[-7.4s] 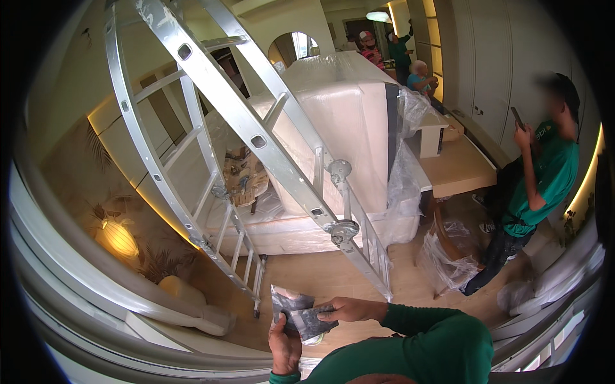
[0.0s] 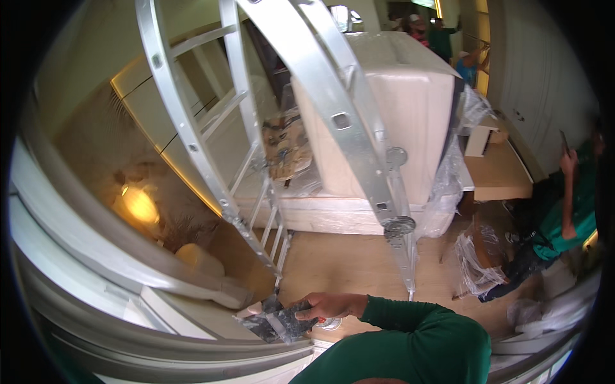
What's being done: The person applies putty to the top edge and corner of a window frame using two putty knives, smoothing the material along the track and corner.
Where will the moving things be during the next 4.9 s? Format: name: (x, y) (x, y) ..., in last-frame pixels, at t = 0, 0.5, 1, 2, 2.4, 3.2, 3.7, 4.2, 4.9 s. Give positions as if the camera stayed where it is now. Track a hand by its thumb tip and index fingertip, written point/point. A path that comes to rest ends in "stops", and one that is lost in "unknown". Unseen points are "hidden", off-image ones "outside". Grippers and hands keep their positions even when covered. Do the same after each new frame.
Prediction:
flat steel putty knife: (259, 319) (183, 281) (212, 364) outside outside hidden hidden hidden hidden
flat steel putty knife: (290, 323) (216, 286) (232, 338) outside outside hidden hidden hidden hidden
right hand: (297, 312)/(286, 307) (225, 274)/(210, 275) (230, 329)/(231, 339) (191, 377)/outside outside unknown

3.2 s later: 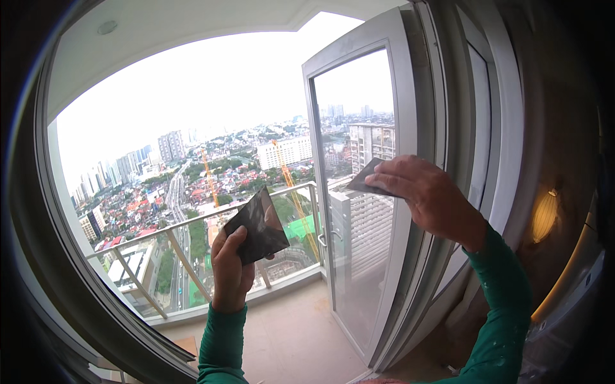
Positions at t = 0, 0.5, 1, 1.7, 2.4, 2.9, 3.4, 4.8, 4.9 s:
flat steel putty knife: (258, 228) (244, 246) (247, 256) (284, 173) (323, 149) (244, 150) (222, 183) (299, 96) (308, 101)
flat steel putty knife: (374, 180) outside outside outside (395, 144) (385, 46) hidden (400, 87) (389, 96)
left hand: (246, 229)/(255, 214) (228, 250)/(233, 233) (234, 258)/(237, 245) (264, 180)/(277, 165) (307, 141)/(317, 129) (227, 147)/(239, 132) (207, 182)/(213, 168) (284, 90)/(298, 80) (292, 89)/(304, 79)
right hand: (404, 181)/(382, 175) outside outside (425, 18)/outside (420, 154)/(389, 152) (417, 67)/(391, 43) outside (426, 107)/(389, 85) (419, 111)/(379, 94)

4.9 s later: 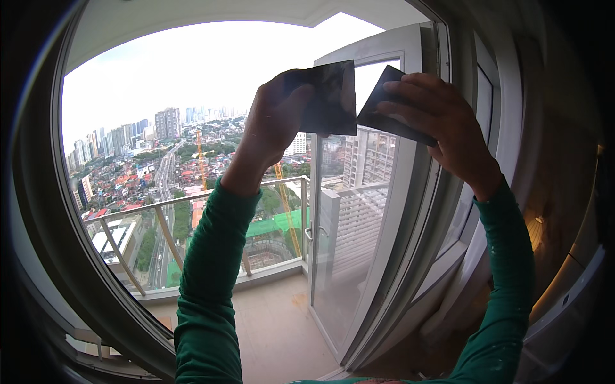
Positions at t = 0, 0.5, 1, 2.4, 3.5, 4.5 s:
flat steel putty knife: (322, 99) (296, 97) (253, 83) (231, 127) (201, 143) (389, 99)
flat steel putty knife: (394, 106) (373, 131) (365, 109) outside hidden (443, 145)
left hand: (309, 86)/(320, 78) (290, 91)/(301, 81) (233, 80)/(245, 68) (214, 130)/(220, 120) (181, 145)/(187, 132) (367, 108)/(372, 92)
right hand: (417, 122)/(387, 103) (400, 136)/(365, 126) (392, 107)/(361, 93) outside outside (444, 157)/(445, 128)

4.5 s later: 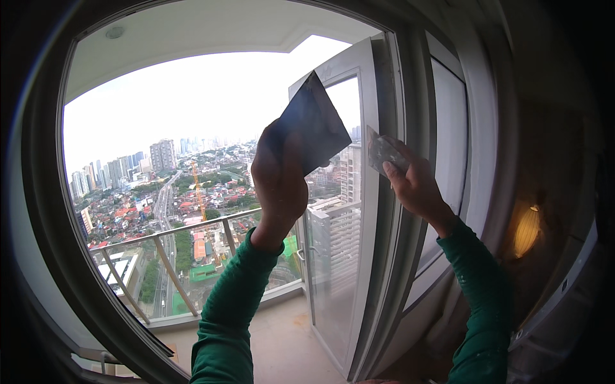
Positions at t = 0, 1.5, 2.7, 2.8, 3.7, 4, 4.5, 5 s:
flat steel putty knife: (313, 125) (258, 184) (220, 209) (227, 198) (300, 154) (265, 143) (235, 180) (228, 190)
flat steel putty knife: (385, 154) (359, 150) (363, 30) (362, 37) (353, 152) (355, 142) (359, 26) (366, 22)
left hand: (293, 137)/(299, 122) (243, 188)/(248, 175) (206, 215)/(206, 203) (214, 204)/(216, 192) (291, 151)/(298, 140) (251, 142)/(259, 133) (223, 184)/(225, 172) (217, 193)/(219, 183)
right hand: (388, 164)/(385, 137) (374, 156)/(360, 146) (368, 23)/(366, 11) (384, 23)/(381, 13) (367, 163)/(343, 153) (366, 142)/(350, 135) (362, 16)/(354, 1) (362, 19)/(357, 3)

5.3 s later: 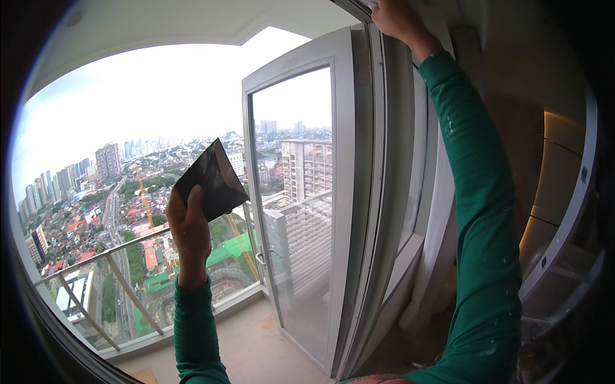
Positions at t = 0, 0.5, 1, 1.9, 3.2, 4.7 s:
flat steel putty knife: (211, 182) (203, 194) (196, 197) (258, 187) (332, 286) (192, 297)
flat steel putty knife: (370, 5) (382, 13) (383, 27) (381, 97) (398, 279) hidden
left hand: (196, 189)/(198, 174) (186, 199)/(190, 185) (179, 204)/(183, 189) (235, 201)/(246, 185) (321, 293)/(322, 274) (182, 305)/(180, 292)
right hand: (374, 8)/(375, 10) (376, 0)/(377, 8) outside (389, 117)/(373, 75) (409, 287)/(395, 283) (374, 11)/outside

